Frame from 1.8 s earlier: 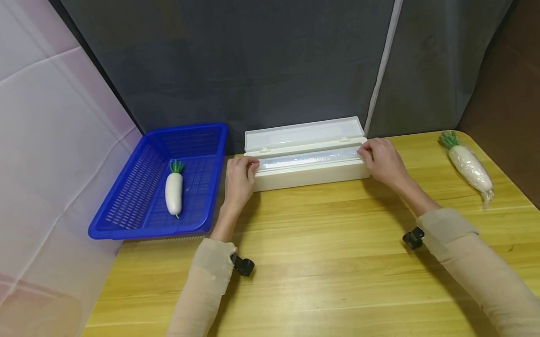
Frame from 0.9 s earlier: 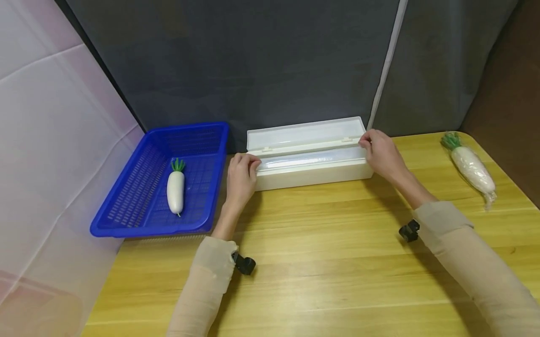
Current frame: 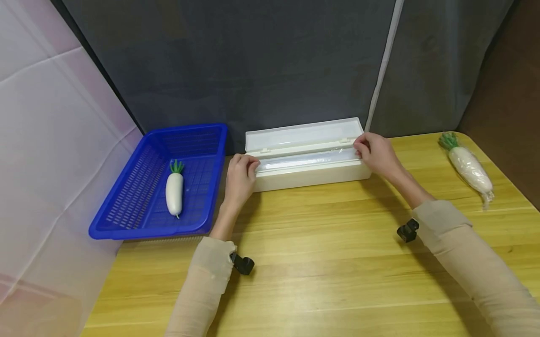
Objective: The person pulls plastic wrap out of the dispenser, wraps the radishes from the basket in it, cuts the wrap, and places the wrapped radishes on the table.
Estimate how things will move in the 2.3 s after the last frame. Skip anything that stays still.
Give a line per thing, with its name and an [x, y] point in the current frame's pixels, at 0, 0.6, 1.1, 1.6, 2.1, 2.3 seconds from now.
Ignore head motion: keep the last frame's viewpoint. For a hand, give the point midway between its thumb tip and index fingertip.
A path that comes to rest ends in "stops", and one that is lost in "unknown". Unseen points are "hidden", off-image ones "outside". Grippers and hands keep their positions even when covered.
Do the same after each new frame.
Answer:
left hand: [246, 162] [245, 159] [244, 155] [241, 149] [238, 143] [237, 140]
right hand: [343, 146] [347, 142] [348, 138] [351, 133] [354, 127] [355, 123]

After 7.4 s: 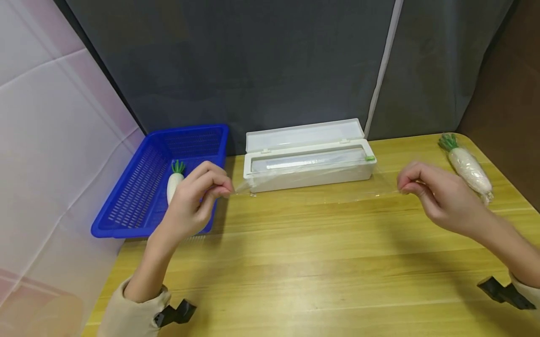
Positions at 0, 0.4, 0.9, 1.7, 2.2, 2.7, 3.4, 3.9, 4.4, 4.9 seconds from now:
clear plastic wrap sheet: [314, 181] [314, 191] [311, 200] [315, 210] [316, 213] stops
left hand: [220, 190] [226, 212] [231, 227] [253, 254] [255, 258] [255, 260] [253, 263] [255, 265] [253, 246] [252, 222]
right hand: [389, 190] [382, 211] [362, 229] [362, 240] [360, 243] [360, 246] [358, 240] stops

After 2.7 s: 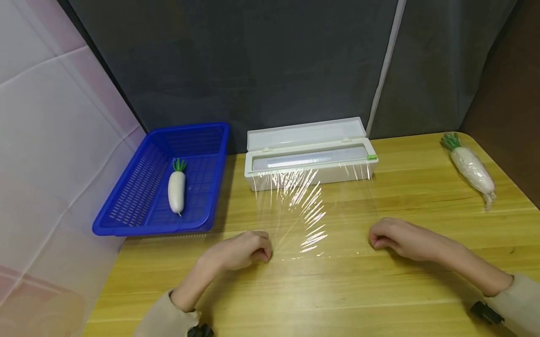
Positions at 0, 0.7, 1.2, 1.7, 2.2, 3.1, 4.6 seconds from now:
left hand: [255, 259] [254, 262] [256, 264] [254, 245] [252, 221] [209, 173] [160, 162]

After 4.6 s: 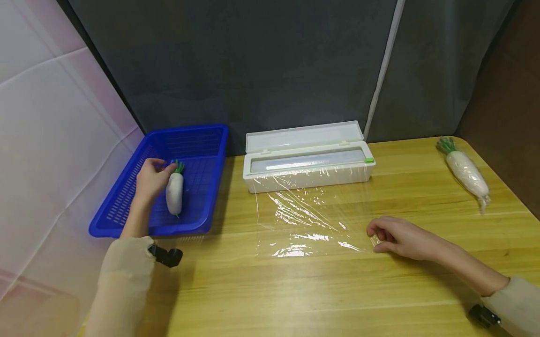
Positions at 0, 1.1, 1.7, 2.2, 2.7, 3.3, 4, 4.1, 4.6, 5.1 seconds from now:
white radish with green top: [175, 191] [175, 192] [170, 188] [167, 174] [168, 164] [182, 150] [205, 146] [210, 146] [235, 148] [266, 159]
left hand: [159, 163] [165, 191] [159, 189] [159, 176] [159, 164] [173, 149] [199, 145] [203, 145] [225, 150] [254, 164]

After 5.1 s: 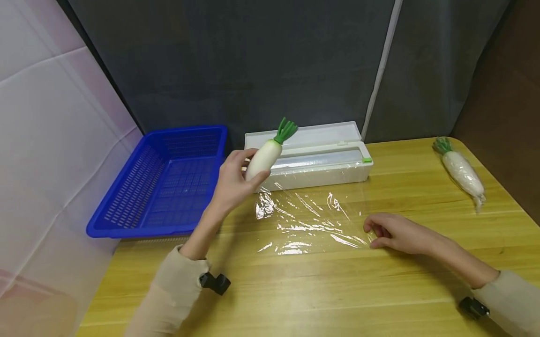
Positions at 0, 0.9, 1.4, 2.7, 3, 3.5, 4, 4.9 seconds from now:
white radish with green top: [265, 158] [306, 186] [319, 201] [318, 207] [317, 207] [317, 207] [315, 208] [312, 208]
left hand: [253, 163] [292, 190] [302, 201] [303, 207] [303, 208] [301, 207] [292, 202] [270, 219]

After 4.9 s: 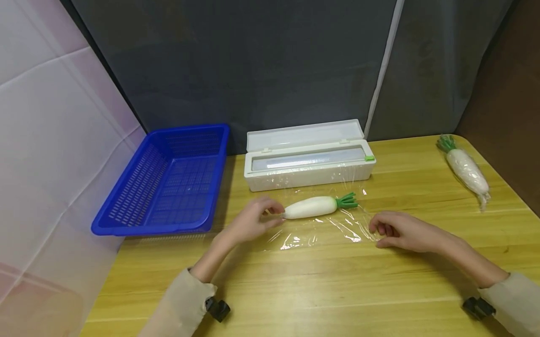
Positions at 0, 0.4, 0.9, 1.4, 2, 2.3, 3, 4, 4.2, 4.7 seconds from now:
clear plastic wrap sheet: [316, 221] [316, 221] [316, 221] [317, 221] [316, 217] [316, 214] [317, 204] [316, 199] stops
left hand: [272, 217] [263, 237] [255, 252] [254, 249] [252, 243] [250, 236] [249, 213] [249, 199] stops
right hand: [360, 238] [361, 237] [364, 237] [365, 236] [366, 228] [368, 222] [370, 206] [362, 189] [360, 188] [357, 187]

